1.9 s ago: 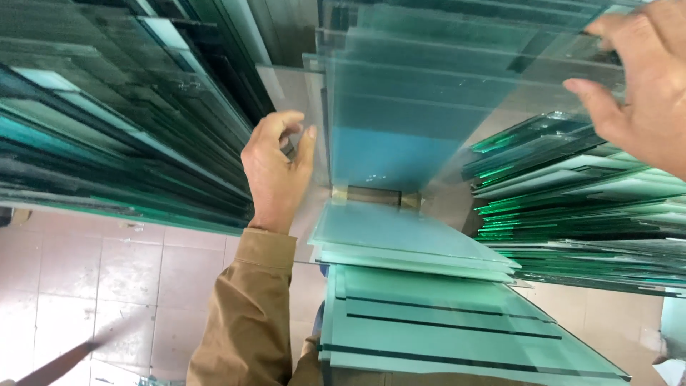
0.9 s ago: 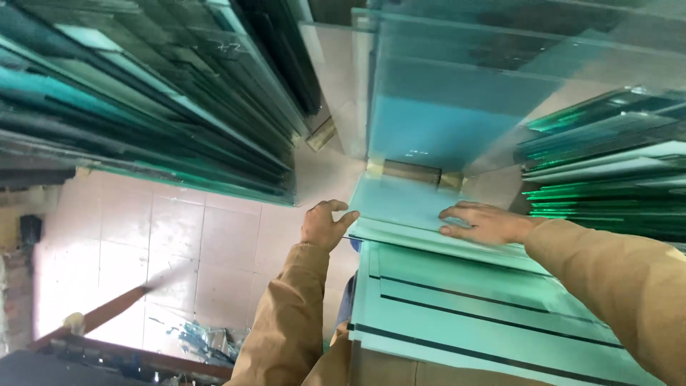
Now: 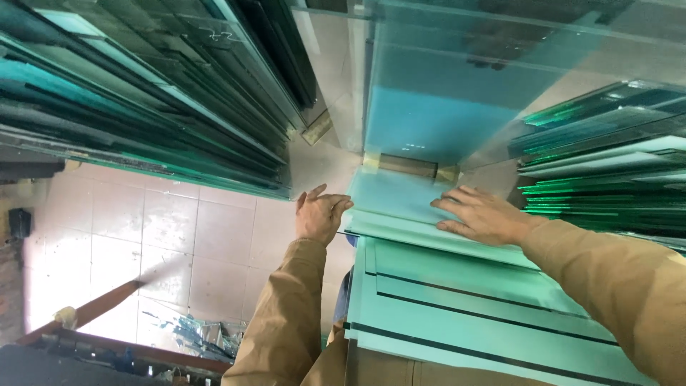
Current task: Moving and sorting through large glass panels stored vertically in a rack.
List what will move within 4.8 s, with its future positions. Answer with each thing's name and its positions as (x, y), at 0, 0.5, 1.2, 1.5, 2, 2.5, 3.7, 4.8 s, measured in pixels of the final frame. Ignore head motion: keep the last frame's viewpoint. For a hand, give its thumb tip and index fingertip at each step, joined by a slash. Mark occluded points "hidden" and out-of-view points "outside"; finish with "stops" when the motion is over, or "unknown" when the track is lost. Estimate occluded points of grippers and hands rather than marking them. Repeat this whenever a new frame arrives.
frosted green glass panel: (423, 202) (427, 188) (444, 160) (439, 149) (446, 122) (446, 122) (446, 122) hidden
frosted green glass panel: hidden hidden (434, 211) (434, 211) (425, 203) (441, 175) (450, 131) (450, 131)
frosted green glass panel: hidden hidden hidden hidden hidden (429, 203) (429, 203) (415, 197)
left hand: (350, 199)/(351, 199) (363, 174)/(355, 161) (359, 141)/(364, 146) (371, 146)/(366, 120) (371, 216)/(359, 203) (370, 182)/(355, 140) (352, 162)/(337, 135) (355, 195)/(349, 188)
right hand: (438, 224)/(439, 211) (484, 195)/(489, 189) (499, 174)/(497, 166) (499, 157)/(490, 146) (467, 245)/(467, 236) (478, 190)/(483, 174) (483, 178)/(470, 163) (462, 223)/(462, 213)

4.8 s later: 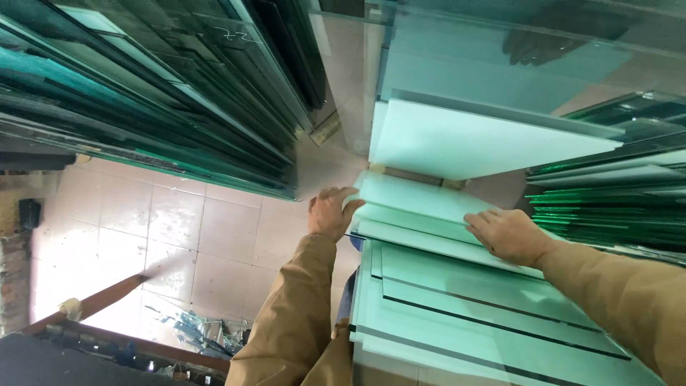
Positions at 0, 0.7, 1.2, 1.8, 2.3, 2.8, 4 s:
frosted green glass panel: (423, 204) (437, 182) (440, 175) (457, 149) stops
frosted green glass panel: hidden (430, 214) (430, 214) (431, 207) (429, 206) (432, 205) (436, 180)
left hand: (363, 200)/(357, 192) (363, 172)/(360, 173) (365, 155)/(364, 144) (373, 205)/(351, 205) (387, 212)/(350, 206) (389, 215)/(350, 211) (380, 179)/(379, 181)
right hand: (470, 232)/(470, 222) (502, 199)/(500, 194) (498, 187)/(496, 178) (467, 235)/(469, 222) (466, 235)/(468, 226) (462, 234)/(466, 228) (488, 198)/(489, 192)

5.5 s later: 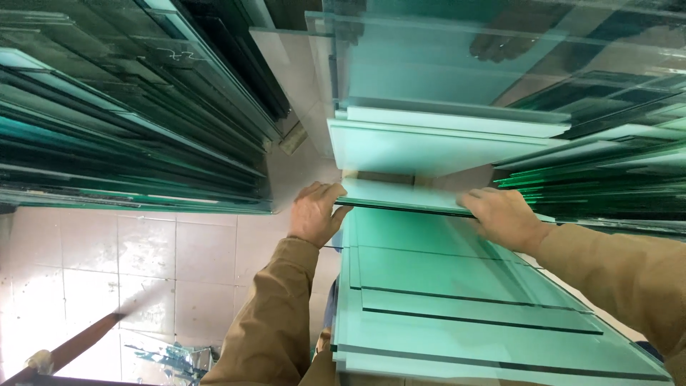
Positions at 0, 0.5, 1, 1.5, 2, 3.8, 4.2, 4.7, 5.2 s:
frosted green glass panel: (402, 196) (407, 198) (409, 197) (404, 195) (425, 168) stops
pair of clear glass panels: (450, 279) (450, 279) (450, 279) (450, 279) (450, 279) hidden (438, 214) (441, 191) (441, 184)
left hand: (349, 208)/(345, 196) (348, 213)/(341, 211) (348, 217)/(342, 215) (341, 208)/(338, 208) (324, 201)/(306, 174) (456, 227)/(459, 195) (384, 212)/(364, 208) (387, 185)/(368, 185) (386, 175)/(370, 173)
right hand: (468, 218)/(466, 207) (470, 228)/(470, 222) (473, 218)/(470, 216) (468, 223)/(467, 218) (462, 200)/(456, 176) (526, 220)/(516, 199) (516, 238)/(526, 218) (526, 203)/(533, 195) (532, 193)/(539, 185)

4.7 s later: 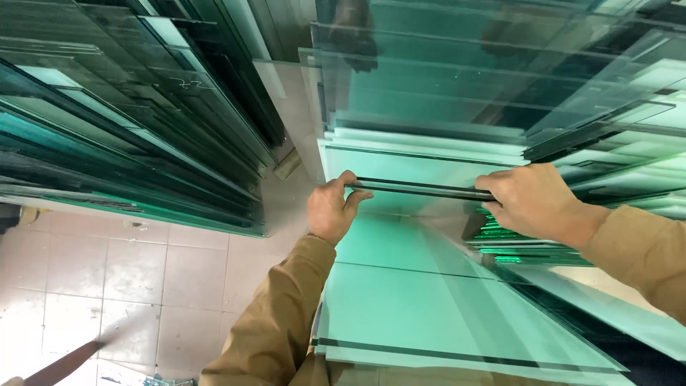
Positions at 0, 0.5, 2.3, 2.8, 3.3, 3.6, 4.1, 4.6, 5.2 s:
pair of clear glass panels: (418, 195) (417, 191) (471, 187) (470, 144) (472, 115) (471, 87) (428, 120) stops
thin clear glass pane: (397, 247) (397, 247) (397, 247) (397, 247) (397, 247) (397, 247) (397, 247) (372, 252) (372, 234)
left hand: (370, 189)/(354, 189) (369, 181)/(356, 179) (400, 226)/(381, 220) (407, 162)/(372, 176) (419, 115)/(392, 129) (405, 65)/(351, 73) (239, 195)/(222, 190) (287, 278)/(290, 286) (318, 229)/(309, 236)

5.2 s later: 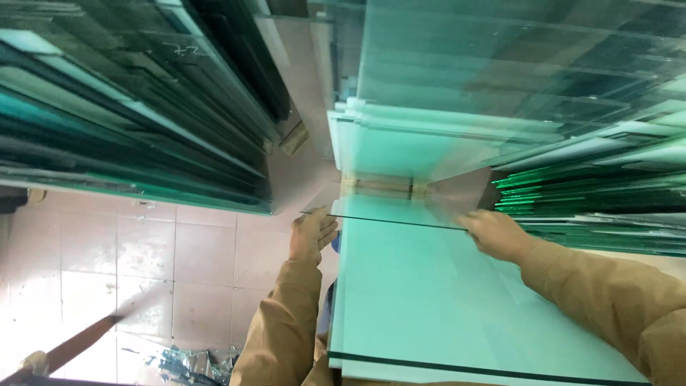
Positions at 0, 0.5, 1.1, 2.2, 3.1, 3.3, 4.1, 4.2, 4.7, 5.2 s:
thin clear glass pane: (388, 210) (393, 204) (390, 187) (417, 160) stops
large frosted green glass panels: (445, 295) (445, 295) (445, 295) (451, 294) (433, 289) (423, 288) (449, 284) (453, 280) (455, 283) (442, 275)
left hand: (332, 206)/(322, 213) (332, 203)/(331, 208) (325, 181)/(329, 187) (358, 264)/(360, 273) (335, 265)/(339, 275) (322, 269)/(327, 278) (363, 269)/(358, 275) (366, 269)/(369, 278) (375, 262)/(363, 275) (366, 250)/(352, 263)
right hand: (467, 234)/(458, 229) (480, 224)/(460, 218) (470, 199)/(462, 187) (512, 268)/(509, 283) (495, 272)/(493, 292) (485, 271)/(487, 291) (518, 257)/(513, 275) (519, 257)/(512, 276) (528, 261)/(523, 280) (512, 263)/(503, 278)

